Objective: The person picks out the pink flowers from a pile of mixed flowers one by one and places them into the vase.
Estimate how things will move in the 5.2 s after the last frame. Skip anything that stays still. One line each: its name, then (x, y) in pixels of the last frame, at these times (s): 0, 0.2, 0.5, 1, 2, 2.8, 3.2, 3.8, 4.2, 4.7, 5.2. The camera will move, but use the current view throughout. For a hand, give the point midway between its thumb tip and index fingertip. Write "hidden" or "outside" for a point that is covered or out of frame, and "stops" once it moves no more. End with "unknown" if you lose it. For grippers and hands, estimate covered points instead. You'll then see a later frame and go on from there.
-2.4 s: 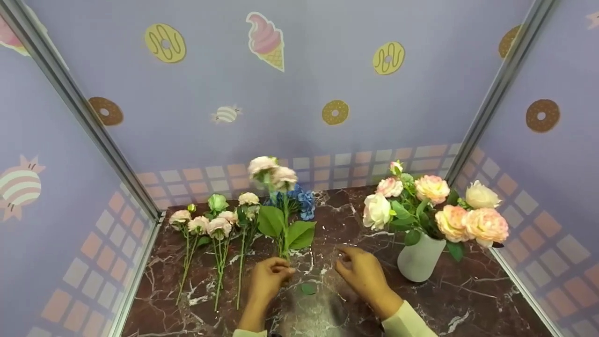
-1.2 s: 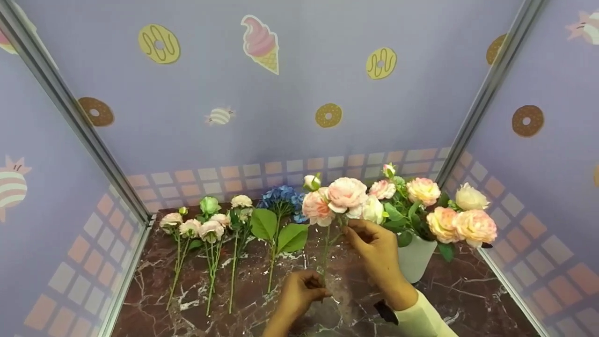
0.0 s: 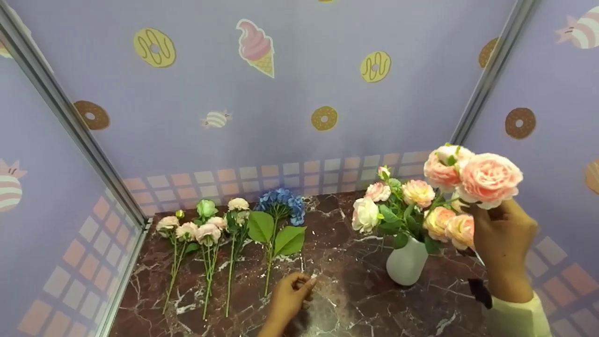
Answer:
pink peony stem: (475, 187) (476, 191) (450, 196) (450, 198) (406, 220) (410, 222) stops
peach-yellow peony stem: (236, 228) (236, 228) (236, 228) (236, 228) (236, 228) (236, 228) (236, 228) (236, 228) (226, 211) (271, 203) (312, 214)
left hand: (312, 278) (308, 278) (307, 279) (306, 278) (305, 280) (243, 272) (226, 281) (228, 285) (242, 272) (278, 274) (302, 284)
right hand: (475, 189) (470, 193) (457, 206) (461, 205) (423, 225) (422, 234) (422, 237) (382, 261) (354, 264) (309, 243) (305, 242)

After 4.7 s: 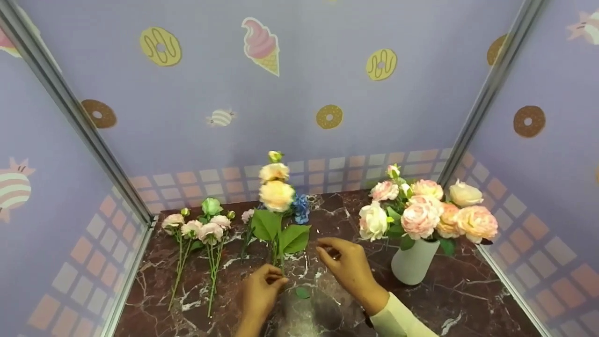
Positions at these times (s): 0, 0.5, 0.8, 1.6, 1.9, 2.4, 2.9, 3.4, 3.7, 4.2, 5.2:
peach-yellow peony stem: (276, 201) (317, 213) (323, 219) (452, 191) (510, 190) (508, 197) (467, 212) (450, 228) (449, 227) (451, 230) (457, 228)
pink peony stem: (213, 238) (213, 238) (213, 238) (213, 238) (213, 238) (213, 238) (213, 238) (213, 238) (213, 238) (214, 238) (247, 223)
left hand: (283, 272) (307, 283) (312, 286) (294, 269) (270, 267) (256, 271) (243, 271) (226, 275) (215, 278) (207, 289) unknown
right hand: (314, 242) (310, 240) (313, 246) (416, 219) (467, 208) (471, 205) (450, 219) (442, 245) (441, 240) (437, 248) (428, 251)

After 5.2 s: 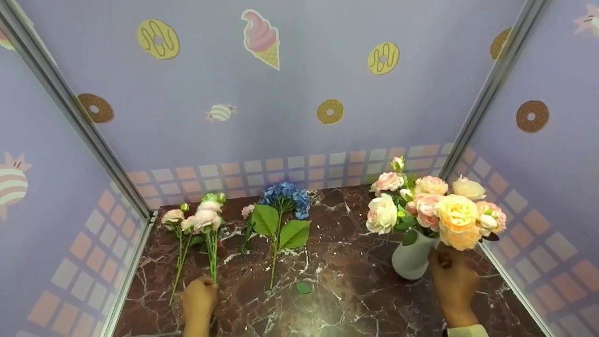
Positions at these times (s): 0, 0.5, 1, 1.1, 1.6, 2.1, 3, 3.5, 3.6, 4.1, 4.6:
pink peony stem: (248, 218) (267, 209) (313, 209) (316, 207) (316, 217) (322, 226) (471, 202) (454, 212) (451, 213) (429, 212) (429, 212)
right hand: (429, 246) (350, 255) (316, 242) (315, 242) (311, 243) (320, 252) (446, 214) unknown

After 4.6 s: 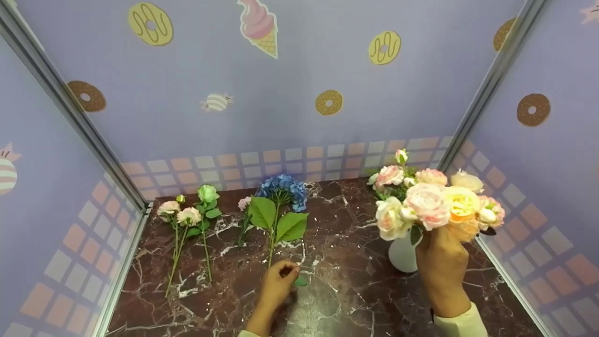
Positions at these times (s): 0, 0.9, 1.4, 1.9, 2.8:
pale pink peony stem: (179, 221) (179, 221) (179, 221) (182, 217) (189, 209)
left hand: (296, 264) (223, 254) (169, 276) unknown
right hand: (429, 221) (416, 220) (413, 216) (417, 221) (366, 259)

